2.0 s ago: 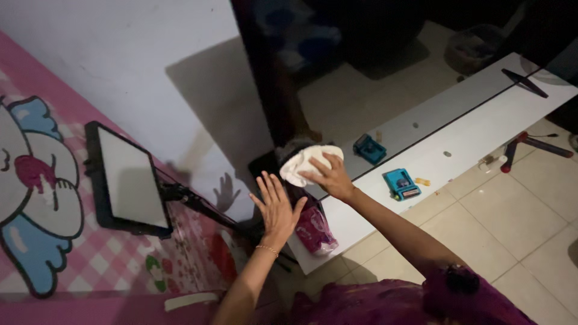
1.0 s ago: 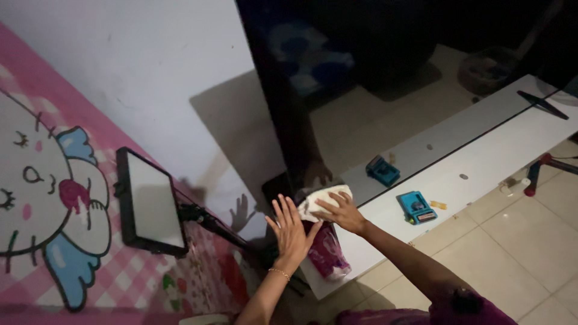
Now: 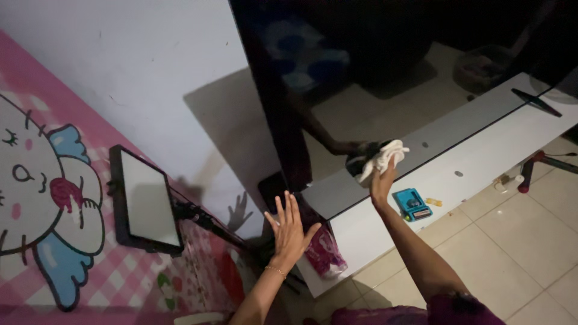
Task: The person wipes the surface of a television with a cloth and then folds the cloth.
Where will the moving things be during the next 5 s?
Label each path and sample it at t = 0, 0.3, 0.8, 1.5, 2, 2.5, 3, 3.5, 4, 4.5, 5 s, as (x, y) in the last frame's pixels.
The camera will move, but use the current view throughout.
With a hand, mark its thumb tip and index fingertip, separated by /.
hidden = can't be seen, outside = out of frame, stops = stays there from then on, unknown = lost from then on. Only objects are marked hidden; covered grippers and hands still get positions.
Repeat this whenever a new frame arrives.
white cloth: (384, 157) (370, 142) (303, 81) (312, 152) (317, 115) (317, 133) (317, 132) (320, 149) (319, 121) (320, 171) (316, 105)
left hand: (321, 224)/(289, 197) (321, 224)/(290, 197) (334, 229)/(303, 200) (333, 213)/(290, 199) (351, 218)/(300, 197) (345, 215)/(296, 199) (345, 212)/(295, 196) (345, 212)/(296, 197) (343, 212)/(295, 197) stops
right hand: (377, 165)/(394, 152) (359, 160)/(376, 141) (309, 119)/(301, 88) (323, 168)/(288, 162) (326, 136)/(290, 123) (333, 153)/(291, 146) (325, 151)/(290, 139) (323, 169)/(296, 147) (326, 138)/(289, 127) (321, 186)/(302, 174) (327, 127)/(286, 114)

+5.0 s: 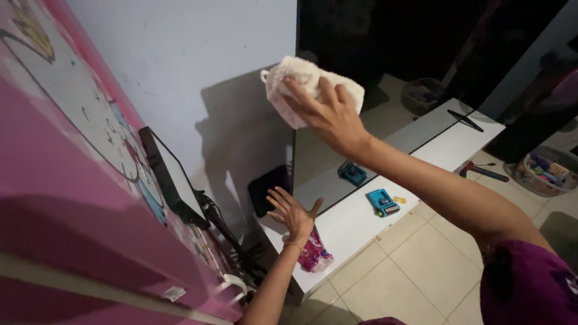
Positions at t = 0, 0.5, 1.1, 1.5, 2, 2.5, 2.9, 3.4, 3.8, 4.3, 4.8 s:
white cloth: (312, 91) (304, 152) (310, 62) (314, 87) (336, 93) (321, 125) (365, 115) (305, 149) (315, 96) (303, 125) (344, 56)
left hand: (323, 200)/(277, 190) (321, 197)/(274, 188) (320, 200)/(275, 189) (322, 201)/(275, 188) (324, 203)/(281, 181) (323, 208)/(281, 182) (322, 208)/(282, 179) (317, 211)/(282, 182) stops
right hand: (321, 112)/(285, 98) (306, 166)/(283, 153) (321, 84)/(281, 68) (318, 107)/(304, 99) (331, 124)/(327, 103) (325, 148)/(317, 132) (347, 128)/(375, 105) (311, 168)/(303, 151) (309, 133)/(314, 99) (301, 154)/(300, 128) (330, 87)/(349, 50)

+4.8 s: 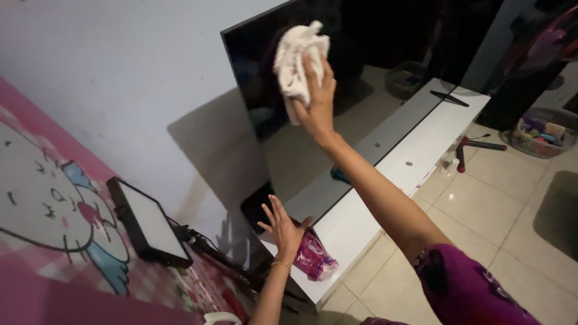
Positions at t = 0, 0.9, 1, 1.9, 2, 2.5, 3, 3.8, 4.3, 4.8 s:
white cloth: (301, 63) (322, 111) (308, 100) (299, 168) (295, 155) (302, 170) (301, 166) (341, 119) (284, 167) (357, 114)
left hand: (313, 218)/(271, 197) (313, 220)/(272, 198) (314, 220)/(272, 198) (318, 221)/(271, 197) (316, 220)/(270, 196) (314, 217)/(268, 193) (312, 224)/(267, 200) (309, 228)/(270, 198) stops
right hand: (295, 96)/(304, 57) (308, 130)/(333, 102) (296, 130)/(314, 96) (297, 192)/(297, 166) (293, 182)/(294, 153) (301, 196)/(300, 171) (303, 183)/(300, 169) (334, 135)/(349, 115) (295, 184)/(283, 171) (343, 134)/(362, 112)

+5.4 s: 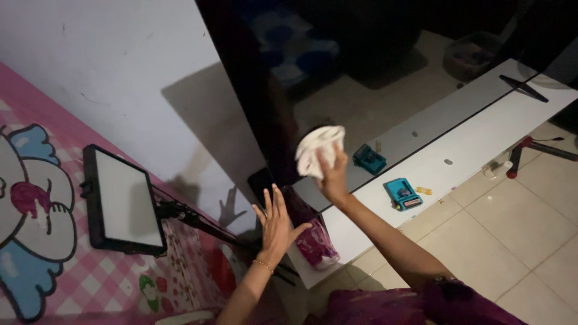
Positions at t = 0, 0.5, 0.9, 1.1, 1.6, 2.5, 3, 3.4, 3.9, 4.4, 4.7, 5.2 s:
white cloth: (320, 149) (305, 186) (310, 191) (321, 180) (383, 143) (372, 139) (348, 173) (360, 121) (323, 153) (323, 187) (315, 169) (315, 197)
right hand: (315, 168)/(320, 148) (313, 196)/(295, 196) (319, 202)/(301, 202) (333, 192)/(317, 187) (371, 144)/(394, 131) (360, 144)/(384, 133) (343, 159)/(340, 160) (344, 140)/(371, 120) (322, 178)/(324, 153) (333, 194)/(319, 190) (323, 180)/(313, 176) (322, 207)/(306, 209)

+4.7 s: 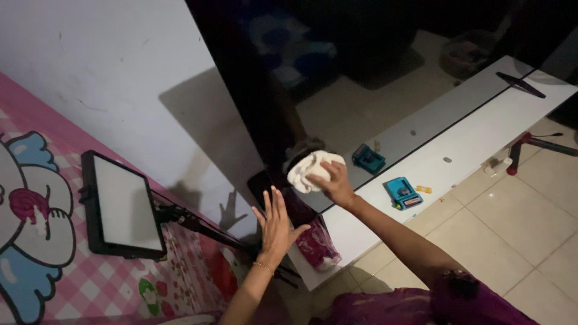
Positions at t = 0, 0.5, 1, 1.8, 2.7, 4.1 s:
white cloth: (313, 170) (315, 198) (291, 137) (283, 149) (374, 111) (362, 131)
right hand: (322, 181)/(312, 177) (322, 208)/(306, 210) (299, 153)/(292, 146) (285, 163)/(273, 159) (359, 129)/(378, 108) (346, 150)/(361, 128)

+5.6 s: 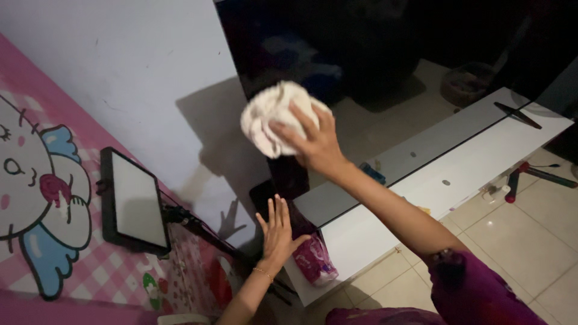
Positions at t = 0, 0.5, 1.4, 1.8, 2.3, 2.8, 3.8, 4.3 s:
white cloth: (282, 118) (279, 130) (307, 195) (324, 161) (381, 150) (386, 104) (296, 154) (313, 187)
left hand: (310, 239)/(280, 200) (315, 234)/(272, 199) (307, 223)/(263, 199) (316, 239)/(280, 200) (314, 238)/(281, 199) (314, 234)/(281, 199) stops
right hand: (289, 137)/(276, 124) (290, 148)/(273, 141) (321, 200)/(300, 203) (330, 180)/(321, 169) (373, 153)/(393, 141) (370, 124)/(396, 102) (305, 168)/(285, 162) (325, 199)/(307, 193)

